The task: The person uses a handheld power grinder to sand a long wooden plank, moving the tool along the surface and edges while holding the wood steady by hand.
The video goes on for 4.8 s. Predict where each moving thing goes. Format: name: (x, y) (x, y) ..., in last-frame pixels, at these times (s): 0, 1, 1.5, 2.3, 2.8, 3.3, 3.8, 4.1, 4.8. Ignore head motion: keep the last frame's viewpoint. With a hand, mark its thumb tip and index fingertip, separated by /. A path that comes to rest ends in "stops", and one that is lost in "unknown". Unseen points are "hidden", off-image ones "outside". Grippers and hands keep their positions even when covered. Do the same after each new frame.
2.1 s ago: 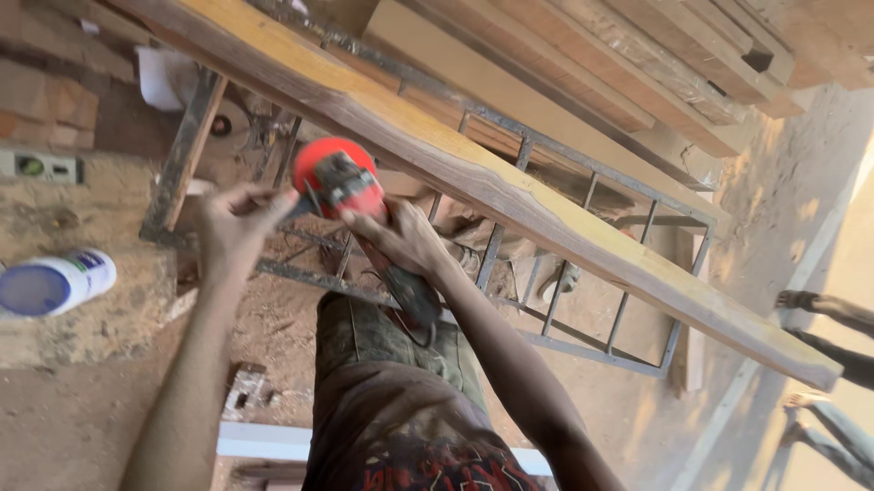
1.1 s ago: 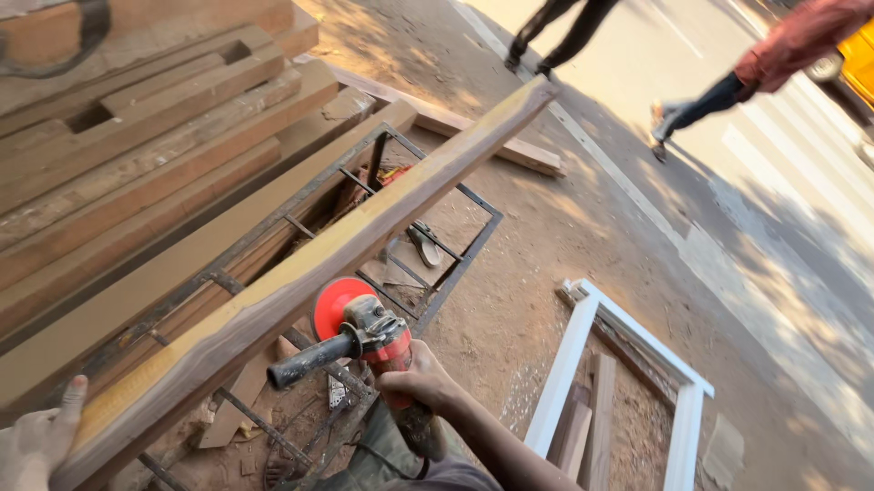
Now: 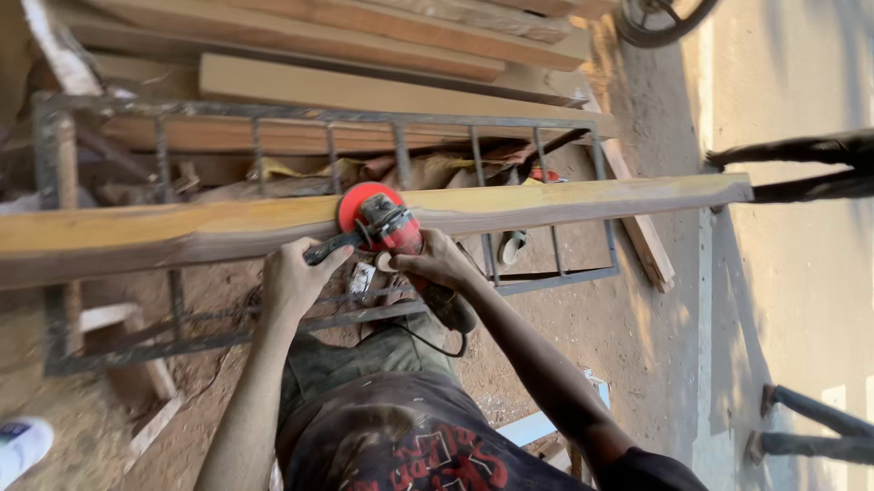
red handheld angle grinder: (400, 250) (390, 229) (427, 224) (265, 226) (99, 183) (143, 191) (122, 197) (80, 161) (28, 160)
left hand: (350, 250)/(325, 249) (339, 222)/(322, 240) (381, 218)/(359, 233) (208, 230)/(199, 252) outside (44, 223)/(43, 246) (19, 228)/outside outside outside
right hand: (397, 263)/(406, 251) (384, 241)/(388, 240) (416, 237)/(427, 230) (258, 245)/(265, 236) (141, 214)/(130, 213) (196, 205)/(172, 211) (159, 218)/(114, 210) (136, 188)/(132, 186) (62, 185)/(48, 187)

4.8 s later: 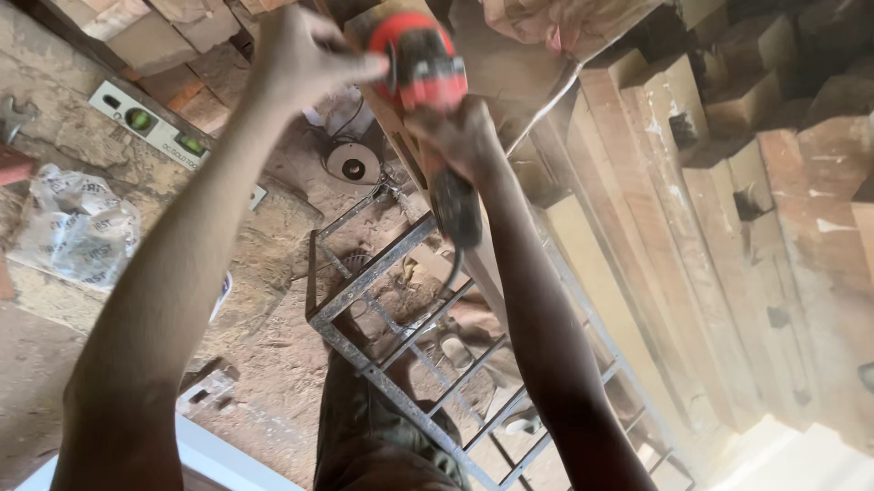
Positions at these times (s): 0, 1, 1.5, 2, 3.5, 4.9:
red handheld angle grinder: (434, 109) (439, 249) (502, 358) (436, 304) (550, 438) outside
left hand: (375, 62)/(349, 63) (396, 223)/(375, 219) (489, 328)/(468, 316) (400, 278)/(384, 278) (558, 423)/(535, 403) outside
right hand: (417, 129)/(407, 119) (422, 273)/(435, 280) (482, 366)/(478, 365) (431, 332)/(440, 325) (530, 446)/(524, 441) outside

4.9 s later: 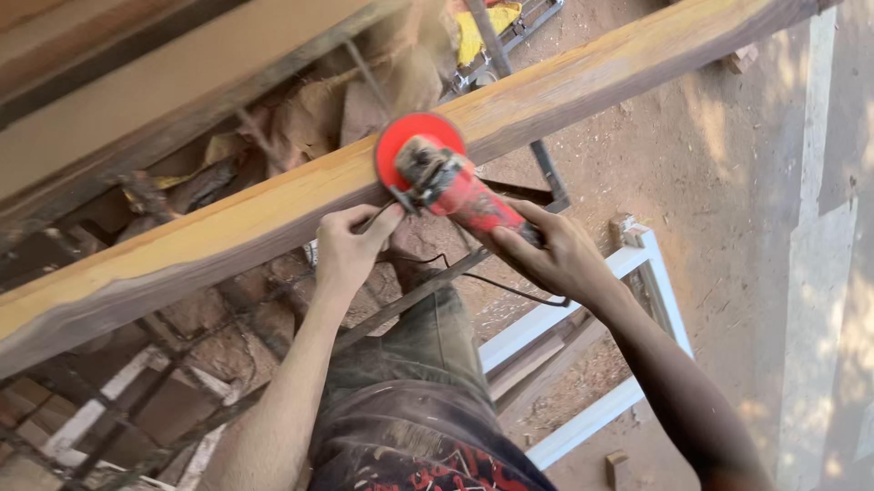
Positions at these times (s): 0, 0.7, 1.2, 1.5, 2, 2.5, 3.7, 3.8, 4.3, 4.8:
red handheld angle grinder: (457, 191) (541, 179) (122, 319) (307, 269) (534, 185) (603, 105) (433, 217) (460, 205) (661, 135) (605, 151)
left hand: (400, 211)/(393, 231) (500, 162)/(466, 182) (80, 365)/(91, 366) (254, 296)/(264, 308) (468, 190)/(456, 198) (556, 92)/(525, 113) (368, 238)/(373, 248) (395, 222)/(398, 233) (599, 131)/(582, 148) (555, 151)/(534, 155)
right hand: (497, 236)/(496, 200) (579, 208)/(562, 234) (183, 363)/(158, 299) (355, 336)/(344, 271) (574, 252)/(583, 196) (626, 159)/(637, 120) (501, 268)/(484, 215) (521, 256)/(508, 201) (706, 205)/(712, 157) (642, 211)/(642, 167)

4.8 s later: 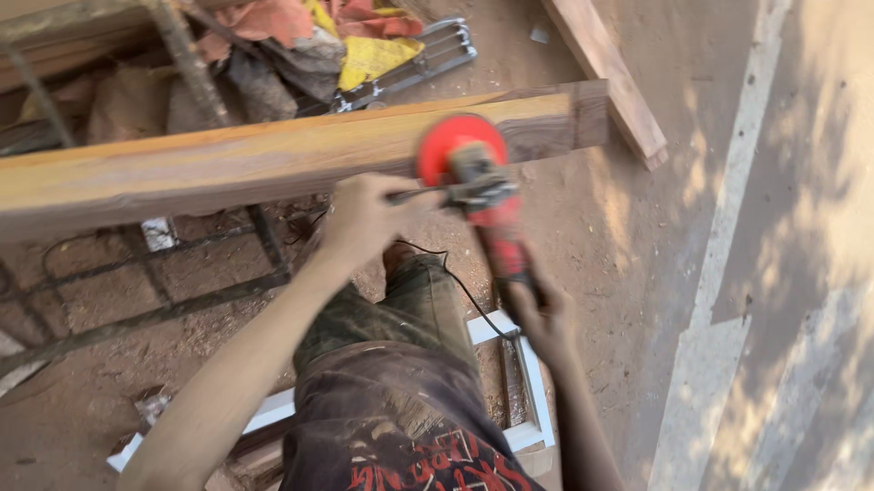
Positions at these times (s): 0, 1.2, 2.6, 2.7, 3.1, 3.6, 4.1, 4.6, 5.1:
red handheld angle grinder: (492, 215) (592, 264) (327, 188) (441, 187) (582, 250) (540, 173) (504, 158) (436, 164) (279, 153)
left hand: (437, 201)/(424, 197) (571, 241)/(547, 229) (264, 205)/(252, 202) (382, 187)/(359, 176) (505, 226)/(506, 178) (477, 283)/(469, 228) (449, 270)/(440, 226) (414, 213)/(421, 200) (324, 208)/(327, 192)
right hand: (514, 284)/(526, 241) (588, 331)/(613, 302) (374, 289)/(386, 243) (454, 286)/(467, 252) (528, 305)/(532, 305) (484, 231)/(488, 239) (448, 221)/(454, 226) (407, 242)/(416, 238) (283, 257)/(311, 217)

